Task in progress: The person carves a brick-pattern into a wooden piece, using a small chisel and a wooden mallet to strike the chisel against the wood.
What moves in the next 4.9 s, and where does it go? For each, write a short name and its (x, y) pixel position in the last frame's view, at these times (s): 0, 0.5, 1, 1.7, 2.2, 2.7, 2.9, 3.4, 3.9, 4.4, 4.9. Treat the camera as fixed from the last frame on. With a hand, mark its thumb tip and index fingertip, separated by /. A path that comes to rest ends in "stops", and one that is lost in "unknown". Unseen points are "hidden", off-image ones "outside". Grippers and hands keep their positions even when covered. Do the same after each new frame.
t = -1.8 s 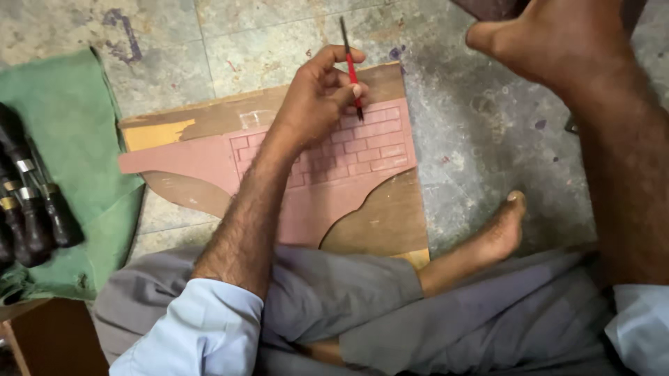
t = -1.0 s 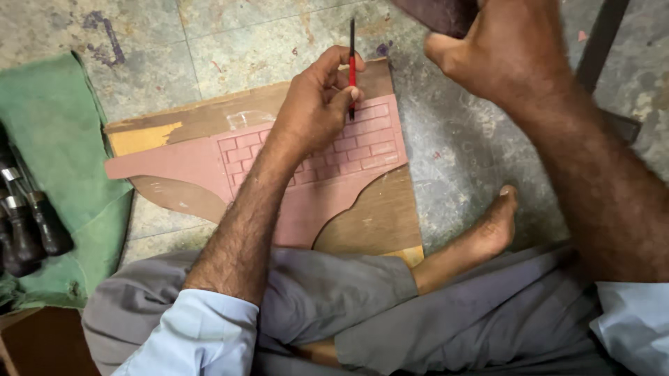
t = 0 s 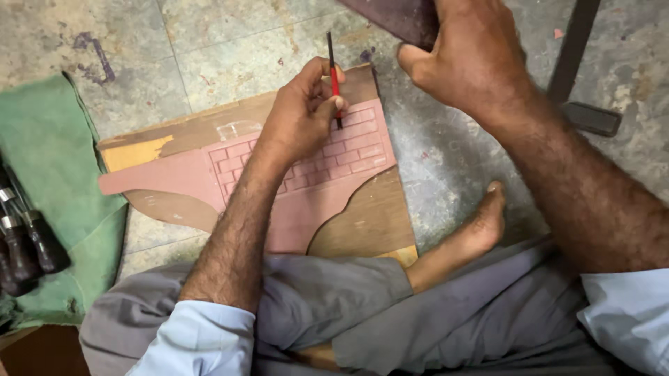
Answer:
small chisel with red grip: (334, 80) (344, 100) (327, 76) (346, 81) (344, 83) (344, 84) (346, 82) (349, 86) (341, 86) (333, 74) (343, 83)
dark wooden mallet: (420, 15) (438, 11) (442, 12) (414, 15) (420, 16) (426, 18) (430, 18) (426, 20) (424, 18) (443, 19) (446, 17)
left hand: (340, 101)/(342, 82) (349, 115)/(354, 109) (339, 93)/(339, 72) (353, 102)/(353, 85) (352, 102)/(352, 86) (351, 103)/(352, 87) (351, 102)/(351, 87) (353, 107)/(352, 93) (349, 99)/(350, 89) (343, 97)/(347, 87) (351, 104)/(352, 90)
right hand: (413, 47)/outside (426, 43)/(436, 14) (426, 37)/(457, 23) (419, 47)/(434, 14) unknown

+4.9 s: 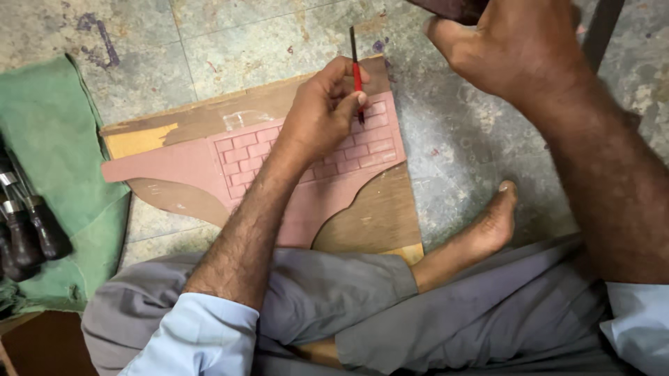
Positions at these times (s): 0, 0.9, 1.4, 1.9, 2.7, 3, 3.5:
small chisel with red grip: (356, 75) (358, 80) (356, 85) (361, 88) (308, 61) (342, 76) (360, 79)
dark wooden mallet: (468, 7) (459, 8) (418, 14) (430, 18) (459, 10) (459, 15) (448, 17)
left hand: (364, 96)/(366, 82) (365, 101)/(366, 88) (364, 106)/(363, 96) (365, 109)/(366, 99) (324, 80)/(326, 65) (353, 96)/(355, 82) (364, 102)/(365, 90)
right hand: (445, 30)/(464, 20) (438, 29)/(458, 16) (426, 53)/outside (430, 53)/outside (451, 38)/(472, 25) (452, 43)/(475, 26) (439, 46)/(454, 27)

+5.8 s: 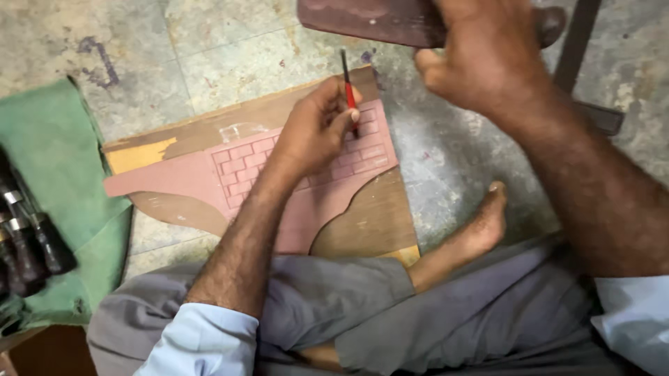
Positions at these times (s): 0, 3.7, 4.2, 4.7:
small chisel with red grip: (349, 94) (362, 101) (360, 107) (363, 121)
left hand: (354, 108)/(357, 99) (367, 118)/(366, 109) (366, 123)/(366, 115) (366, 130)/(369, 125)

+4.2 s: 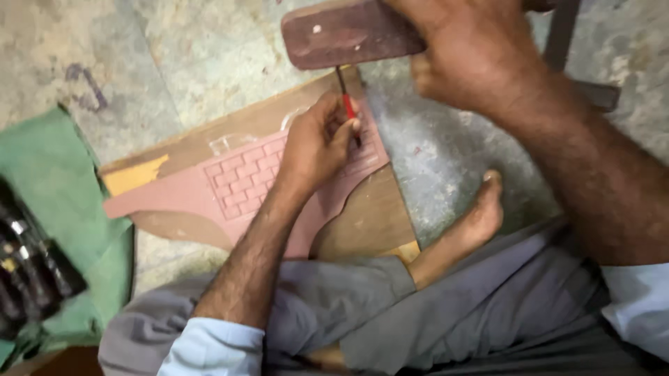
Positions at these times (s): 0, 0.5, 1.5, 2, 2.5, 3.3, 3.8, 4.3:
small chisel with red grip: (348, 106) (351, 119) (333, 85) (347, 89) (340, 85) (346, 91) (346, 97) (350, 98)
dark wooden mallet: hidden hidden (438, 20) (404, 16) (405, 15) (390, 20) (392, 22) (404, 20)
left hand: (356, 121)/(354, 113) (355, 129)/(358, 123) (343, 105)/(345, 89) (352, 109)/(355, 92) (349, 104)/(348, 92) (353, 110)/(353, 95) (350, 113)/(351, 99) (356, 113)/(358, 102)

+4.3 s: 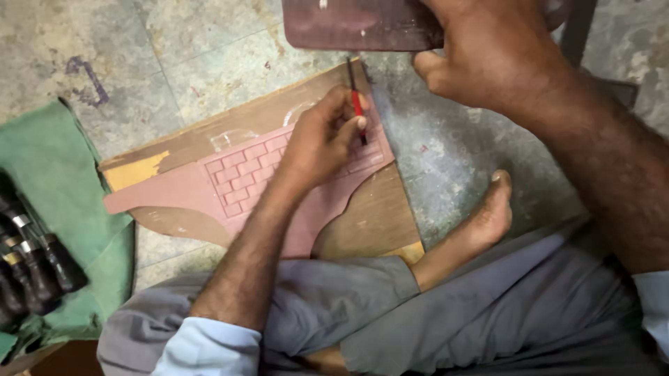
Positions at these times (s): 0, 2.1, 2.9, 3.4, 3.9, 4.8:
small chisel with red grip: (356, 101) (347, 109) (347, 113) (351, 120) (352, 125) (316, 66)
dark wooden mallet: (414, 21) (398, 30) (415, 30) (408, 33) (415, 40) (432, 1)
left hand: (362, 117)/(364, 105) (359, 129)/(355, 120) (358, 135)/(357, 120) (359, 141)/(360, 124) (361, 147)/(363, 134) (332, 86)/(330, 66)
right hand: (421, 53)/(420, 1) (412, 58)/(412, 16) (406, 65)/(413, 8) (410, 71)/outside (429, 77)/outside (417, 15)/(435, 4)

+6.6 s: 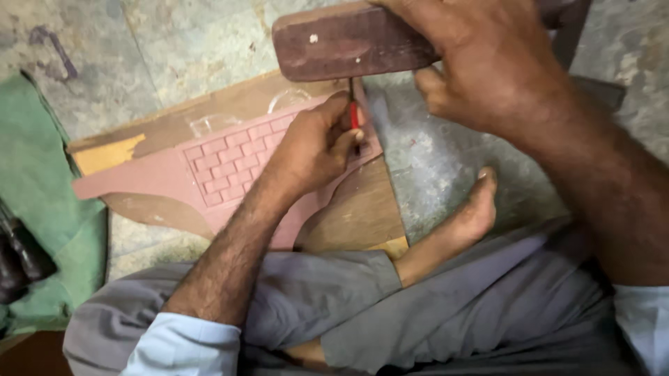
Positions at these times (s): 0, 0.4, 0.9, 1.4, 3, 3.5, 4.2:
small chisel with red grip: (354, 115) (361, 114) (347, 136) (298, 38) (325, 44) (324, 42) (334, 46)
dark wooden mallet: (412, 35) (435, 25) (448, 36) (451, 6) outside outside outside
left hand: (357, 133)/(355, 124) (358, 137)/(362, 124) (351, 159)/(353, 159) (318, 59)/(312, 32) (333, 69)/(336, 42) (333, 68)/(334, 40) (339, 71)/(339, 51)
right hand: (419, 66)/outside (420, 70)/outside (447, 78)/outside (448, 55)/(452, 2) outside unknown

